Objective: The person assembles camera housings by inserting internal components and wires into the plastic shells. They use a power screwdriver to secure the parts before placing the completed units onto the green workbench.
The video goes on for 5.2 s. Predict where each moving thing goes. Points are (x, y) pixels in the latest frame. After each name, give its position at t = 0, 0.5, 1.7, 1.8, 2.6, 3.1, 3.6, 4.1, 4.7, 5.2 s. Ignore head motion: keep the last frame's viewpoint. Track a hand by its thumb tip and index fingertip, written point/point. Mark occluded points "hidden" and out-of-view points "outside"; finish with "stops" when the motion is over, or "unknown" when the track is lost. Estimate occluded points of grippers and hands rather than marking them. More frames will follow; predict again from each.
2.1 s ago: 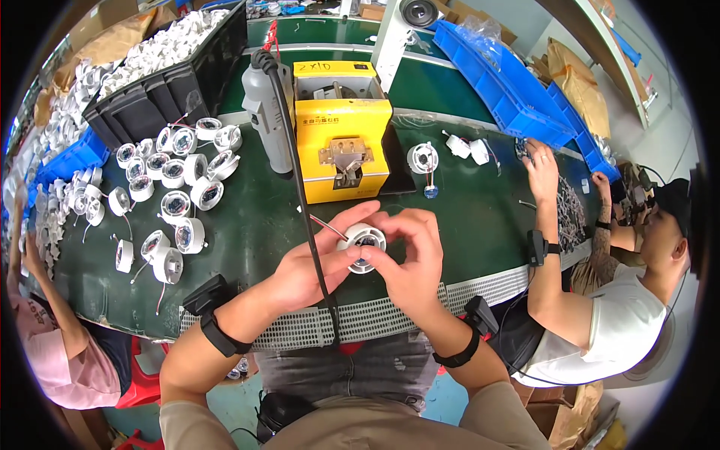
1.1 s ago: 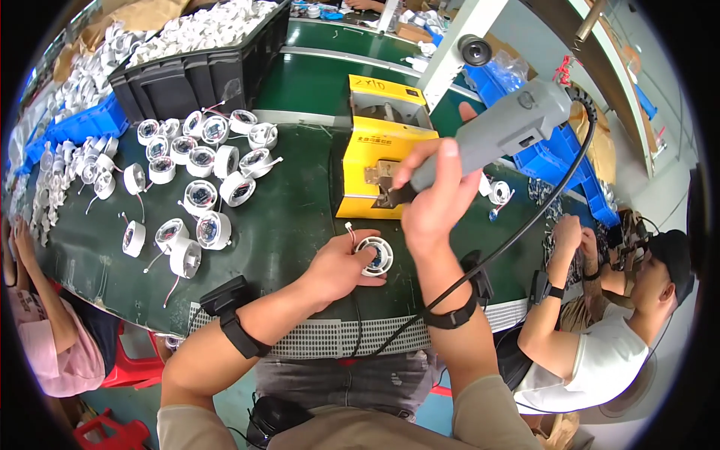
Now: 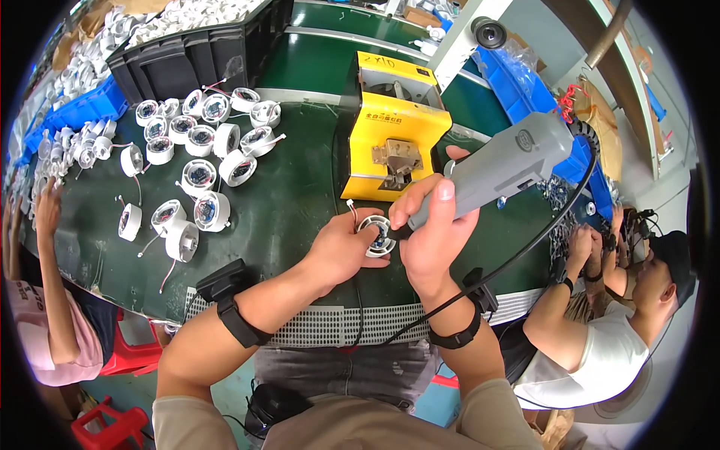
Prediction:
gray power screwdriver: (495, 171) (487, 165) hidden hidden hidden (304, 98) stops
white round camera housing: (376, 235) (381, 235) hidden hidden hidden (205, 137) stops
white round camera housing: hidden hidden hidden hidden (360, 223) (360, 228) hidden hidden (375, 219) (384, 228)
left hand: (378, 225)/(385, 219) (383, 222)/(389, 218) (323, 171)/(315, 168) (304, 157)/(311, 156) (306, 177)/(326, 188) (338, 190)/(367, 209) (347, 168)/(367, 172) (300, 152)/(323, 152) (354, 199)/(370, 174) (385, 219)/(387, 182)
right hand: (444, 179)/(447, 147) (430, 186)/(429, 157) (338, 194)/(336, 163) (323, 186)/(320, 143) (370, 218)/(362, 214) (369, 236)/(379, 234) (334, 175)/(331, 166) (344, 177)/(335, 163) (377, 223)/(384, 210) (389, 223)/(396, 201)

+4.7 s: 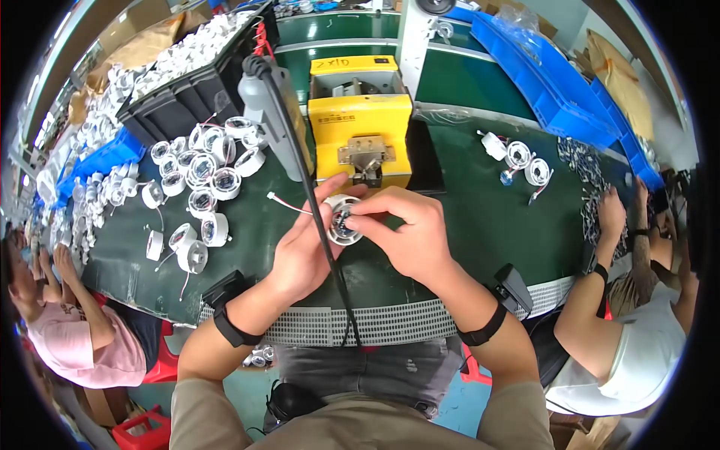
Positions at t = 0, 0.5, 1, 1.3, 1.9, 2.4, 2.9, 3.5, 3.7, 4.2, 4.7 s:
gray power screwdriver: (271, 118) (271, 118) (311, 109) (474, 76) (437, 71) (425, 135) (416, 140) (284, 117) stops
white round camera housing: (343, 219) (364, 226) (361, 238) (367, 223) (367, 223) (365, 222) (370, 220) hidden hidden hidden hidden
white round camera housing: hidden hidden hidden hidden hidden hidden hidden hidden hidden (467, 231) (351, 210)
left hand: (322, 202)/(347, 175) (359, 218)/(370, 180) (363, 217)/(377, 207) (366, 217)/(377, 206) (366, 217)/(376, 208) (363, 213)/(378, 209) (367, 211)/(382, 206) (237, 167)/(214, 149) (287, 196)/(282, 201) (370, 255)/(383, 242) (329, 182)/(366, 184)
right hand: (353, 223)/(359, 209) (371, 221)/(375, 198) (299, 160)/(318, 112) (432, 81)/(447, 58) (401, 90)/(415, 69) (389, 158)/(404, 122) (375, 172)/(385, 135) (510, 147)/(534, 139) (489, 164)/(509, 144) (465, 239)/(476, 206) (380, 227)/(374, 211)

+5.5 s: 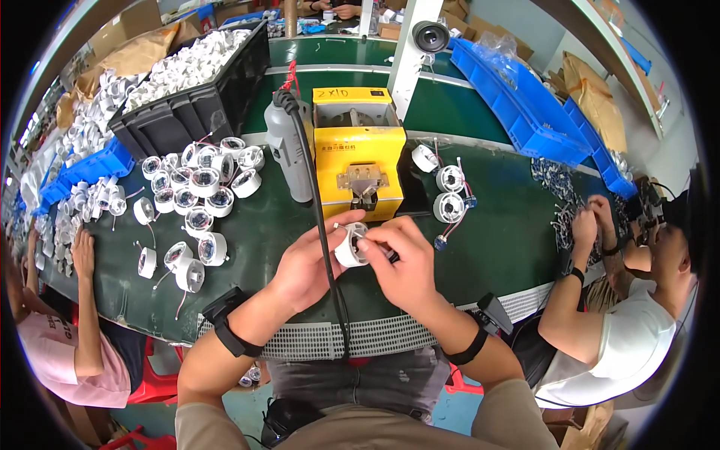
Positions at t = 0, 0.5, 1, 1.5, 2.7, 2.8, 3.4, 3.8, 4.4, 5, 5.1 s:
gray power screwdriver: (289, 146) (289, 146) (289, 146) (289, 146) (425, 113) (427, 116) (422, 182) (416, 183) (268, 156) stops
white round camera housing: (352, 245) (350, 242) (357, 247) (340, 266) (358, 250) (358, 250) (356, 250) (355, 249) hidden hidden hidden
white round camera housing: (449, 207) (449, 207) (449, 207) (449, 207) (449, 207) (449, 207) (449, 207) (449, 207) (441, 213) (366, 246) (362, 250)
left hand: (341, 226)/(361, 214) (334, 236)/(355, 208) (345, 245)/(363, 208) (348, 245)/(352, 223) (359, 247)/(365, 237) (358, 247)/(365, 236) (356, 244)/(363, 238) (358, 241)/(364, 235) (233, 191)/(232, 191) (353, 247)/(370, 217) (347, 249)/(365, 222)
right hand: (369, 245)/(375, 235) (369, 248)/(364, 235) (367, 252)/(374, 229) (305, 205)/(334, 154) (397, 124)/(406, 113) (397, 126)/(405, 114) (386, 192)/(396, 166) (374, 199)/(382, 173) (432, 226)/(453, 197) (395, 245)/(387, 236) (397, 246)/(386, 244)

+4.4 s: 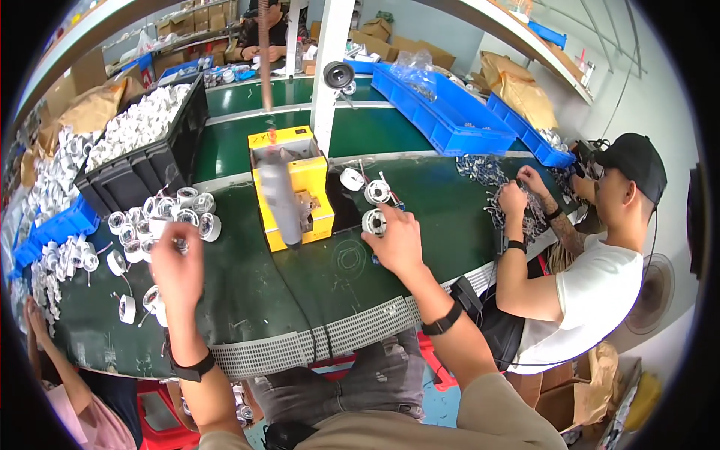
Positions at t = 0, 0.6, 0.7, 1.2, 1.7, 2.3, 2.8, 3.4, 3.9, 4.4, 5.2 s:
gray power screwdriver: (279, 199) (279, 199) (279, 199) (279, 199) (279, 199) (279, 199) (252, 177) (353, 136) (353, 175) (336, 190) (231, 187)
white round camera housing: (375, 223) (312, 261) (308, 265) (310, 270) (308, 260) (320, 263) (310, 285) (312, 270) (311, 268) (308, 269) hidden
left hand: (193, 232)/(192, 232) (298, 262)/(310, 236) (294, 264)/(307, 241) (299, 254)/(317, 247) (295, 258)/(307, 230) (314, 265)/(315, 234) (305, 264)/(315, 257) (306, 263)/(313, 255) (305, 261)/(311, 253) (303, 260)/(312, 255) (193, 231)/(177, 222)
right hand: (369, 235)/(382, 206) (336, 255)/(328, 250) (337, 256)/(329, 256) (322, 273)/(327, 271) (330, 272)/(326, 260) (322, 263)/(326, 244) (232, 222)/(255, 171) (313, 151)/(325, 137) (320, 189)/(327, 169) (308, 210)/(313, 189) (373, 195)/(396, 180)

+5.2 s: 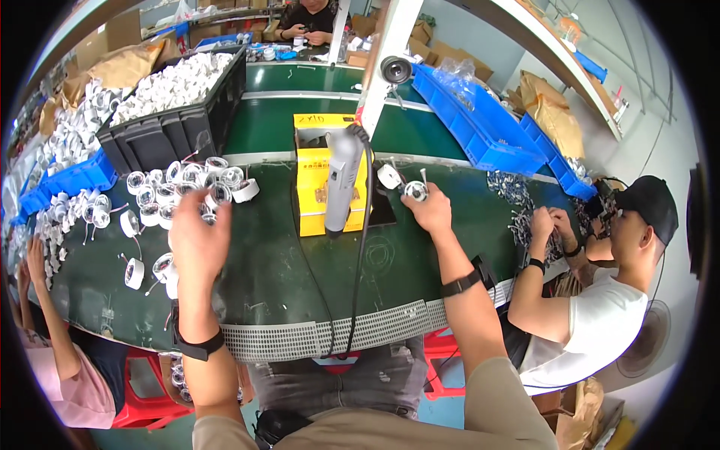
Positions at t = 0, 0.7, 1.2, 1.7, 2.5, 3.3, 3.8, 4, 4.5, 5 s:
gray power screwdriver: (342, 180) (342, 180) (342, 180) (342, 180) (342, 180) (342, 180) (393, 143) (433, 139) (412, 133) (413, 130)
white round camera housing: (415, 192) (331, 243) (327, 255) (317, 254) (339, 261) (350, 274) (332, 261) stops
left hand: (222, 204)/(205, 192) (338, 259)/(335, 224) (313, 229)/(333, 232) (309, 237)/(322, 231) (331, 251)/(345, 223) (350, 255)/(353, 225) (335, 254)/(342, 242) (336, 258)/(340, 250) (333, 254)/(338, 247) (332, 255)/(334, 246)
right hand: (405, 195)/(429, 184) (357, 249)/(346, 244) (347, 265)/(353, 266) (340, 266)/(345, 243) (347, 263)/(350, 248) (350, 252)/(355, 239) (329, 165)/(345, 136) (386, 138)/(386, 123) (370, 142)/(370, 134) (372, 139)/(371, 130)

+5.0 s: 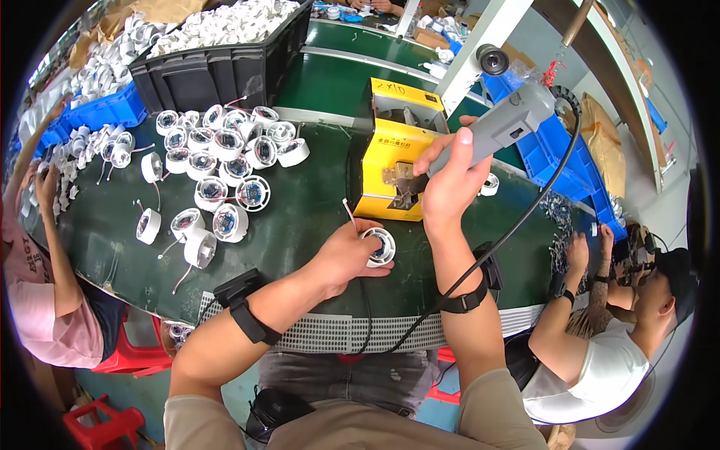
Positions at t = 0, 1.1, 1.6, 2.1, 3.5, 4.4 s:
gray power screwdriver: (495, 129) (472, 187) (405, 167) stops
white round camera housing: (488, 184) (488, 184) (488, 184) (455, 225) (388, 244) (397, 232)
left hand: (381, 242)/(384, 232) (380, 239)/(382, 230) (271, 165)/(247, 133) (404, 287)/(408, 250) (369, 205)/(393, 211) (382, 213)/(394, 197)
right hand: (466, 129)/(461, 119) (437, 202)/(427, 175) (473, 162)/(488, 155) (465, 217)/(464, 214) (393, 260)/(395, 265) (409, 243)/(400, 231)

